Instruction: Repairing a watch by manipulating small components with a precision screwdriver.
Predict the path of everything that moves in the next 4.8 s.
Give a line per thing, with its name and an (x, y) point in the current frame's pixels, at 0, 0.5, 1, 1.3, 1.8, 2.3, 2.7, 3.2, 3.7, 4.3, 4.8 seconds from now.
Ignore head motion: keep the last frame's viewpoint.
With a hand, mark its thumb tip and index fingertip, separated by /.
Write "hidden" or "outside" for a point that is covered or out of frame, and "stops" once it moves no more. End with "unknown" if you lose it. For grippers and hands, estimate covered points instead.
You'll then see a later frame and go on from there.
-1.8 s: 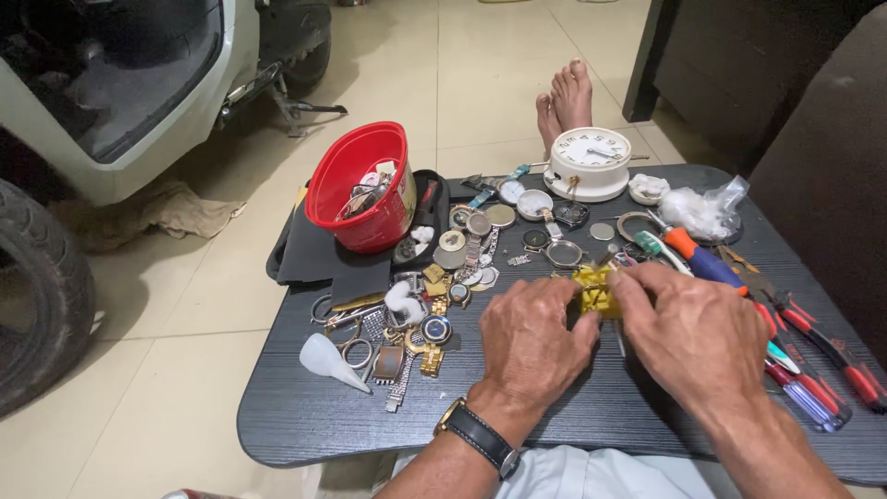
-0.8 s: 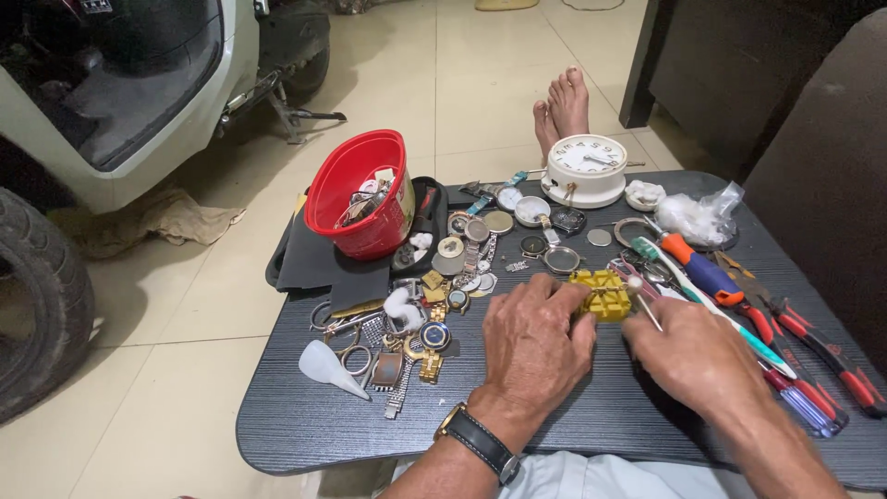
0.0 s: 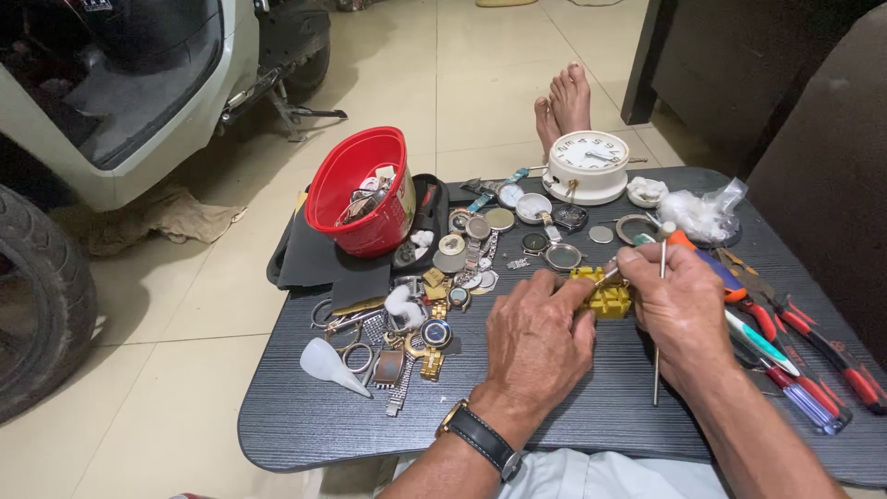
left hand: (583, 314)/(588, 292) (581, 315)/(580, 276) stops
right hand: (625, 255)/(626, 253) (619, 256)/(623, 255) (615, 259)/(622, 260) (615, 260)/(621, 263) (619, 262)/(626, 263) (620, 263)/(629, 265) (625, 267)/(637, 270) (622, 263)/(633, 270) (624, 264)/(634, 267) (636, 259)/(645, 263) (637, 261)/(647, 262)

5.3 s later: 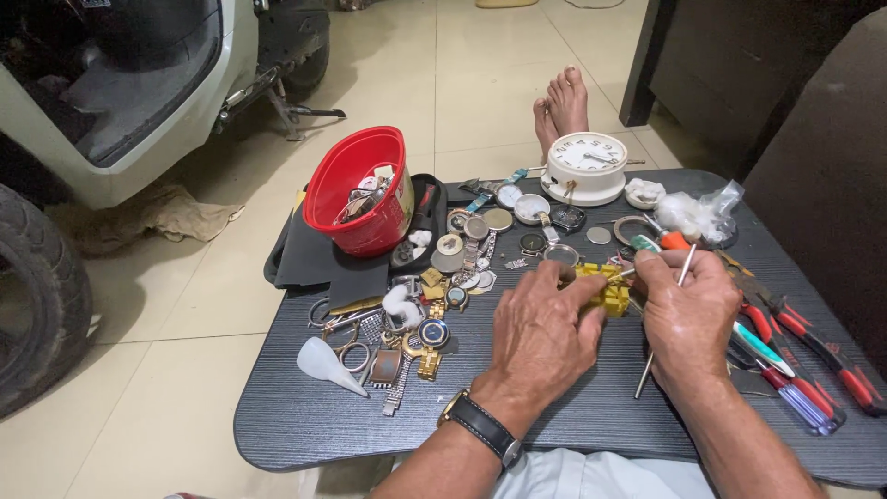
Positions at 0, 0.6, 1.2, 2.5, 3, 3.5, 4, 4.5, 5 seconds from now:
small metal watchmaker's hammer: (682, 280) (680, 280) (649, 253) hidden (621, 255) (629, 247) (640, 268) (648, 279) (635, 272)
thin steel pin punch: (622, 274) (622, 276) (589, 262) hidden hidden hidden hidden hidden (556, 247)
left hand: (594, 310)/(602, 282) (603, 296)/(598, 265) (574, 280)/(571, 289) (603, 308)/(579, 284) (600, 308)/(576, 285) (604, 309)/(577, 285) (593, 263)/(574, 280) (575, 273)/(574, 279) (549, 259)/(554, 255)
right hand: (646, 258)/(653, 261) (644, 260)/(652, 259) (651, 261)/(618, 262) (620, 283)/(627, 288) (631, 271)/(627, 282) (640, 261)/(640, 276) (636, 285)/(641, 290) (631, 288)/(641, 274) (619, 273)/(628, 289)

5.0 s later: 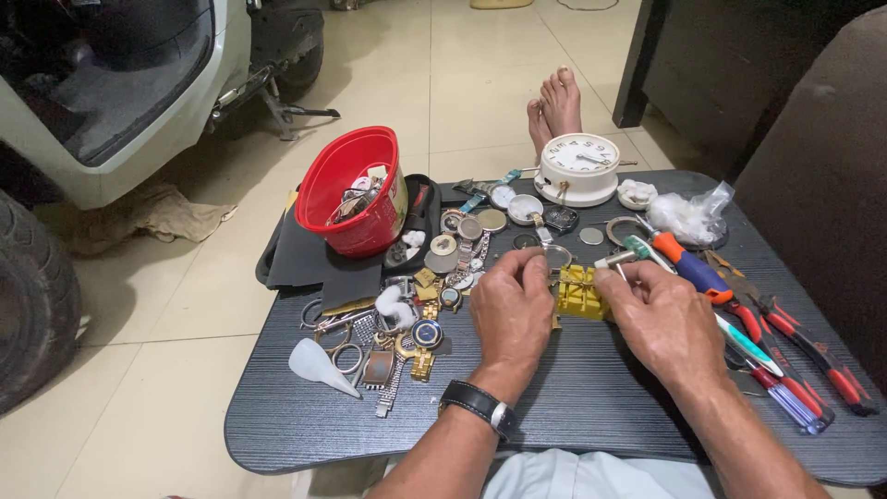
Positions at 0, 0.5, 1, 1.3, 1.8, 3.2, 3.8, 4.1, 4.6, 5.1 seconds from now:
left hand: (538, 262)/(543, 258) (544, 278)/(533, 244) (548, 259)/(553, 253) (555, 262)/(558, 260) (540, 259)/(524, 222) (559, 262)/(561, 274) (555, 258)/(557, 279) (556, 262)/(559, 269) (564, 269)/(564, 273) (551, 261)/(558, 268)

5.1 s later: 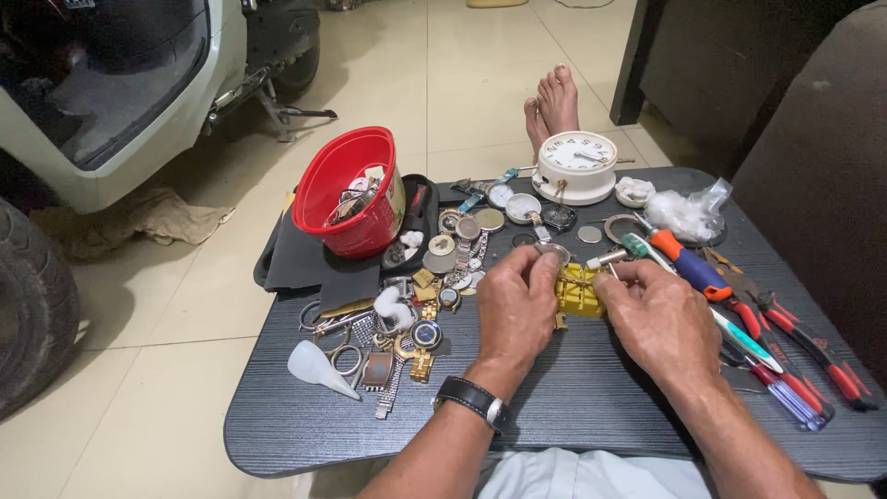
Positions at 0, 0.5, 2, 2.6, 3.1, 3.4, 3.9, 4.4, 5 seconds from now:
thin steel pin punch: hidden hidden (555, 254) (535, 251) (541, 251) (541, 251) (543, 251) (545, 251) (566, 251)

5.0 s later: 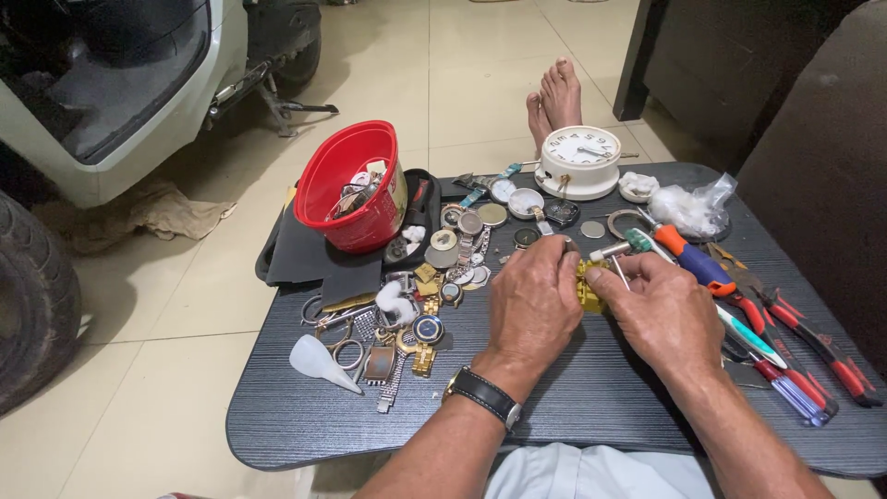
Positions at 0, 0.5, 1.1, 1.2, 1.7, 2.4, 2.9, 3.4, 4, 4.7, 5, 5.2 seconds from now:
small metal watchmaker's hammer: (619, 270) (617, 241) (634, 258) (630, 258) (627, 259) (624, 258) (626, 258) (626, 258) (625, 258) (621, 248) (614, 233) (615, 230)
thin steel pin punch: (568, 244) (576, 245) (545, 242) (548, 244) (541, 243) (540, 243) (547, 245) (551, 247) (555, 247) (569, 247) (577, 245) (579, 245)
right hand: (596, 274)/(616, 278) (625, 260)/(624, 248) (633, 279)/(636, 272) (626, 279)/(634, 274) (610, 282)/(619, 270) (601, 273)/(621, 273) (599, 276)/(621, 275) (600, 276)/(620, 275) (600, 275)/(621, 275) (625, 266)/(629, 265) (626, 259)/(626, 249) (631, 253)/(630, 239)

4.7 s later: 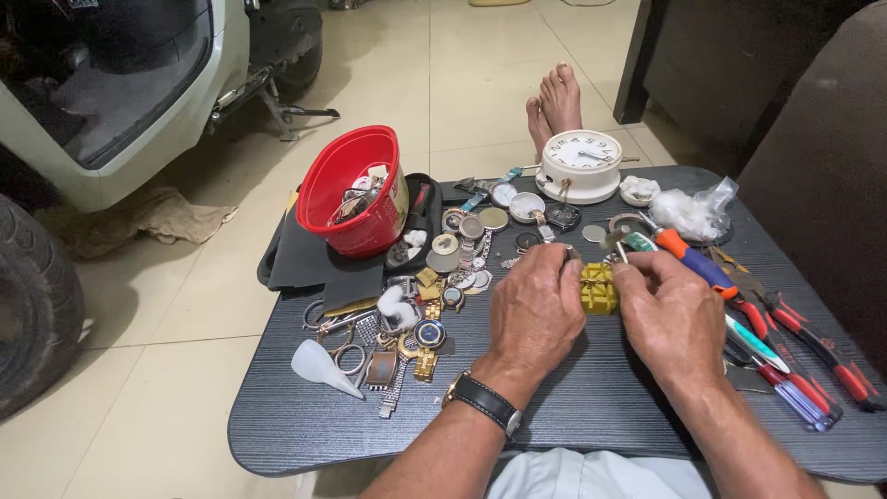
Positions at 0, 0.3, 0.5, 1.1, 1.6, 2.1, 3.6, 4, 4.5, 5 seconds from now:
small metal watchmaker's hammer: (621, 252) (614, 237) (615, 235) (613, 234) (604, 244) (621, 247) (633, 211) (606, 242) (625, 272) (621, 269)
right hand: (626, 270)/(629, 270) (626, 263)/(626, 253) (631, 257)/(630, 243) (631, 252)/(627, 252) (627, 263)/(620, 266) (624, 268)/(628, 269) (651, 237)/(647, 227) (627, 258)/(622, 263) (609, 289)/(622, 287) (608, 296)/(613, 285)

